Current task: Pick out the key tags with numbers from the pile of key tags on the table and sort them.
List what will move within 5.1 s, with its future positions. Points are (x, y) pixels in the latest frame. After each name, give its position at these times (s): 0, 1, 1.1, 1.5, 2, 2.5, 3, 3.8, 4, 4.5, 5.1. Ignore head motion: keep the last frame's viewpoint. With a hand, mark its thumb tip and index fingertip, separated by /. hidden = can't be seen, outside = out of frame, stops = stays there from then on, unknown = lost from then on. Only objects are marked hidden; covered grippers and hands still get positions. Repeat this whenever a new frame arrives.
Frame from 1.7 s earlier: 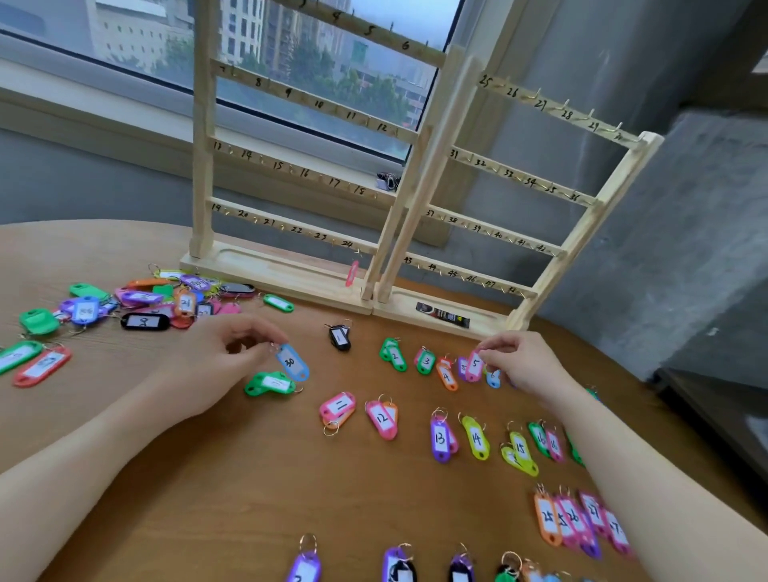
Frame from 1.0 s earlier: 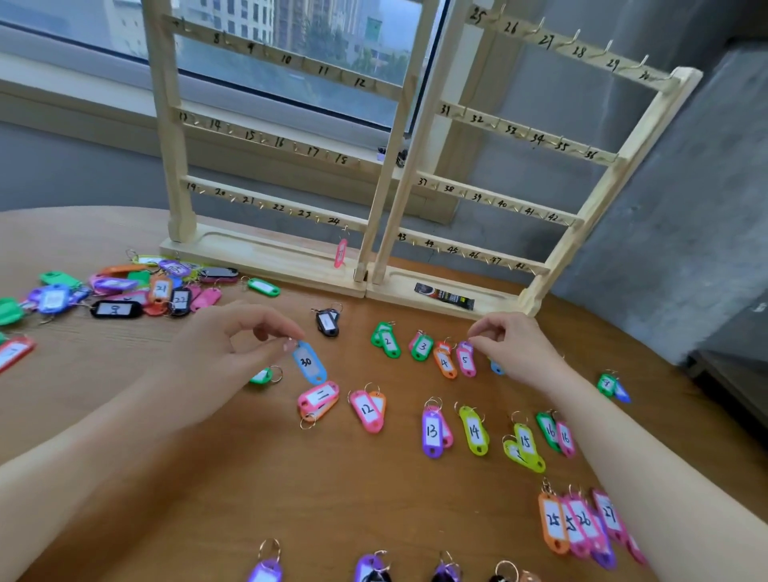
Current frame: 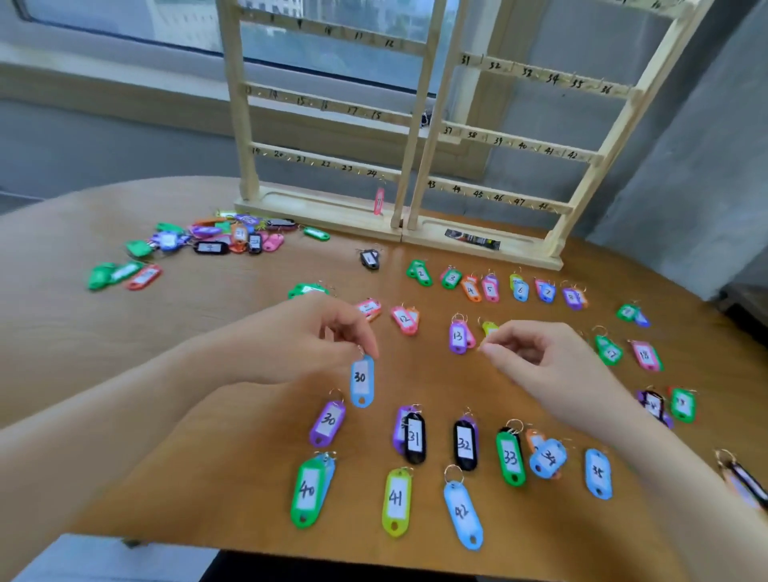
light blue key tag 30: (361, 380) (325, 410) stops
red key tag 37: (144, 277) (144, 277) (144, 277) (144, 277) (144, 276) (150, 276) (137, 269) (184, 293) (248, 301) (339, 333) (343, 349)
black key tag 22: (254, 242) (254, 242) (254, 242) (254, 242) (255, 234) (258, 254) (280, 257) (248, 308) stops
orange-red key tag 23: hidden hidden hidden hidden hidden (228, 248) (262, 248) (284, 271) (330, 273) (422, 337) (412, 351)
left hand: (365, 354)/(375, 359) (279, 351)/(288, 350) (247, 329)/(257, 329) (130, 273)/(123, 267) (146, 277)/(122, 270) (147, 273)/(132, 271) (135, 270)/(146, 260) (177, 282)/(178, 282) (239, 288)/(247, 280) (325, 315)/(350, 314) (335, 331)/(354, 330)
right hand: (484, 349)/(485, 362) (361, 333)/(361, 346) (343, 323)/(345, 337) (284, 275)/(281, 286) (246, 238)/(263, 238) (243, 228)/(253, 243) (275, 232)/(276, 243) (294, 246)/(298, 254) (335, 258)/(354, 250) (449, 341)/(423, 335) (430, 358)/(417, 348)

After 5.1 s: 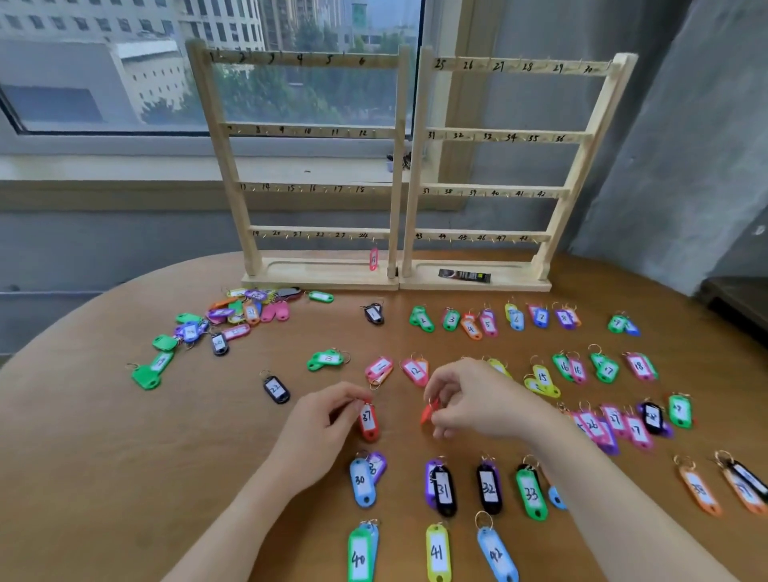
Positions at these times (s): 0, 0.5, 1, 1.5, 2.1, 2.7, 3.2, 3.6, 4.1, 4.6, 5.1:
red key tag 37: (367, 420) (413, 421) (605, 472) (687, 489) (675, 498) (663, 493) stops
orange-red key tag 23: (428, 412) (518, 396) (672, 467) (743, 494) (728, 477) (578, 411) (473, 399) (487, 397) (436, 414) (440, 420) (462, 428)
left hand: (357, 403)/(375, 399) (407, 406)/(416, 404) (605, 451)/(608, 459) (677, 471)/(679, 472) (665, 457)/(665, 460) (429, 382)/(445, 382) (343, 404)/(353, 406) (311, 391)/(319, 385) (287, 382)/(280, 374) (285, 385)/(274, 372) (296, 382)/(287, 373)
right hand: (446, 416)/(433, 408) (514, 374)/(523, 392) (690, 455)/(678, 450) (763, 473)/(746, 457) (746, 464)/(737, 446) (586, 400)/(579, 387) (474, 384)/(466, 375) (490, 378)/(482, 380) (433, 394)/(424, 390) (435, 401)/(425, 400) (450, 398)/(437, 400)

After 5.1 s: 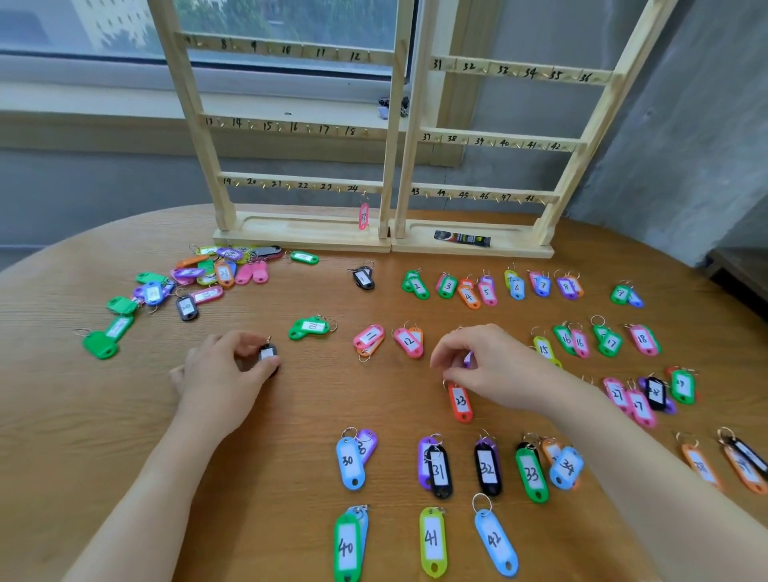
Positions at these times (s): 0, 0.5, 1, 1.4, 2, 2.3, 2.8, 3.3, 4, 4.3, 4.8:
black key tag 22: (269, 356) (266, 374) (354, 353) (417, 396) stops
black key tag 20: (187, 308) (187, 308) (187, 308) (187, 308) (187, 308) (187, 308) (187, 308) (189, 308) (180, 307) (175, 303) (187, 293)
pink key tag 35: (260, 272) (260, 272) (260, 272) (260, 272) (260, 272) (260, 272) (263, 282) (271, 294) (255, 299) (255, 298) (255, 283)
left hand: (276, 350)/(264, 340) (269, 352)/(256, 361) (346, 338)/(346, 333) (421, 379)/(426, 377) (181, 333)/(187, 329) (160, 282)/(166, 287) (158, 284)/(174, 285) (184, 289)/(178, 290) (200, 297)/(167, 309) (189, 293)/(181, 303) (189, 289)/(198, 278)
right hand: (447, 369)/(433, 372) (423, 371)/(413, 382) (474, 369)/(466, 379) (512, 379)/(502, 388) (360, 312)/(355, 322) (278, 270)/(274, 274) (246, 266)/(257, 270) (257, 281)/(252, 284) (255, 282)/(254, 274) (242, 300)/(262, 287) (239, 290)/(258, 277)

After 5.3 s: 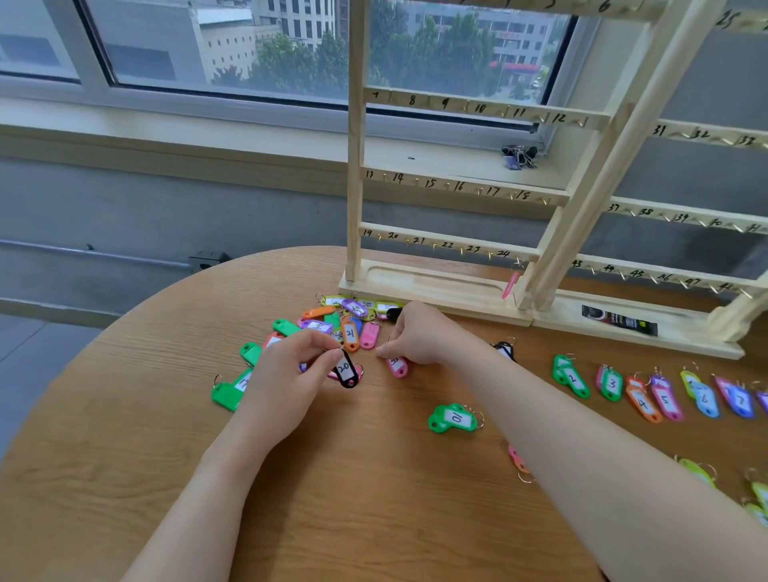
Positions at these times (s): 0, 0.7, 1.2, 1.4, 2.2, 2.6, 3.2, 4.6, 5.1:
black key tag 20: (344, 368) (481, 447) (528, 532) (518, 518) (486, 511) stops
pink key tag 35: (397, 364) (530, 408) (662, 504) (682, 528) outside outside outside stops
left hand: (338, 354)/(340, 355) (477, 420)/(479, 426) (529, 503)/(534, 510) (520, 493)/(527, 498) (505, 463)/(521, 472) (678, 509)/(718, 539) (696, 505)/(719, 528) (325, 359)/(345, 339) (356, 372)/(351, 360)
right hand: (373, 352)/(394, 347) (525, 383)/(537, 405) (673, 474)/(671, 496) (700, 498)/(688, 515) outside outside outside (389, 336)/(371, 324) (379, 319)/(377, 323)

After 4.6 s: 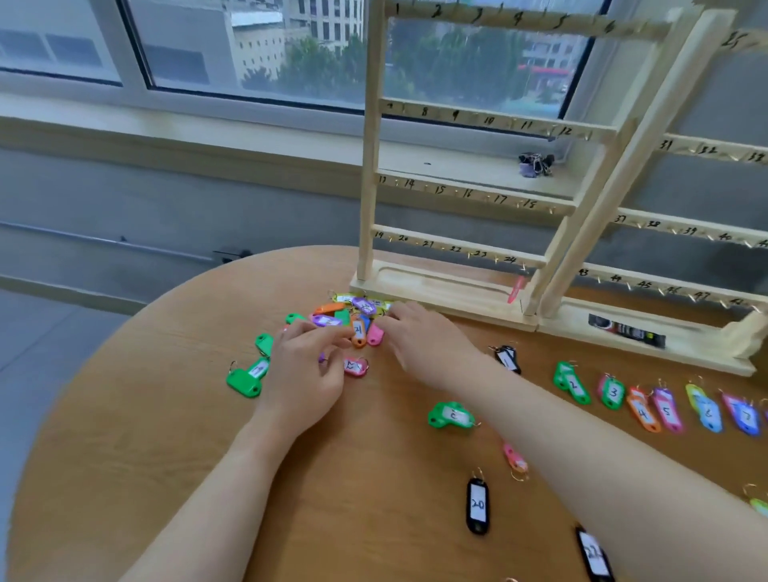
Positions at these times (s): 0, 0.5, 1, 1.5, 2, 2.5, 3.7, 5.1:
pink key tag 22: (354, 366) (350, 365) (348, 345) (369, 358) (408, 398) (596, 541) (586, 544) (586, 544)
pink key tag 24: (376, 334) (372, 324) (400, 336) (469, 357) (587, 442) (741, 514) outside hidden
left hand: (332, 352)/(352, 334) (361, 366)/(358, 355) (357, 347)/(363, 335) (368, 347)/(386, 335) (400, 396)/(424, 376) (597, 519)/(601, 535) (542, 475)/(552, 483) (356, 329)/(349, 321)
right hand: (395, 334)/(378, 322) (386, 317)/(384, 321) (409, 341)/(402, 358) (481, 362)/(472, 378) (600, 443)/(574, 430) (761, 514)/(753, 509) (735, 551)/(706, 561) (386, 321)/(402, 317)

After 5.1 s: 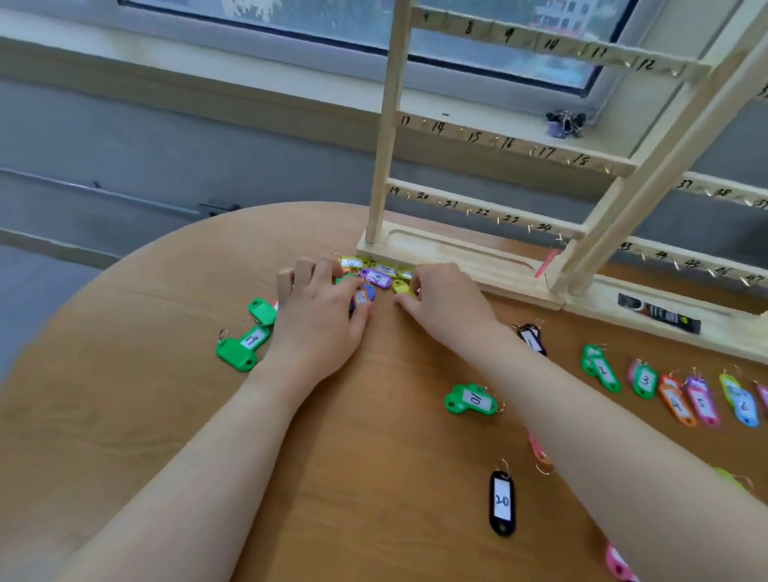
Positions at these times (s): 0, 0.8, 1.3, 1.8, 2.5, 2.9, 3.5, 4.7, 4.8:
orange key tag 21: hidden (388, 316) (539, 473) (583, 524) (562, 516) stops
yellow key tag 41: (402, 288) (441, 297) (563, 363) (723, 523) outside outside outside hidden hidden
black key tag with white label: (432, 294) (432, 294) (432, 294) (432, 294) (432, 294) (432, 294) (432, 294) (487, 316) (498, 311)
left hand: (364, 298)/(355, 289) (386, 294)/(389, 294) (546, 457)/(558, 446) (609, 503)/(613, 510) (594, 500)/(576, 487) (573, 479)/(568, 472) (370, 368)/(377, 365) (435, 295)/(432, 280) (434, 296)/(433, 288)
right hand: (398, 290)/(416, 287) (457, 301)/(445, 307) (571, 384)/(568, 389) (747, 513)/(744, 539) outside outside (524, 470)/(519, 480) (494, 312)/(476, 327) (506, 309)/(488, 322)

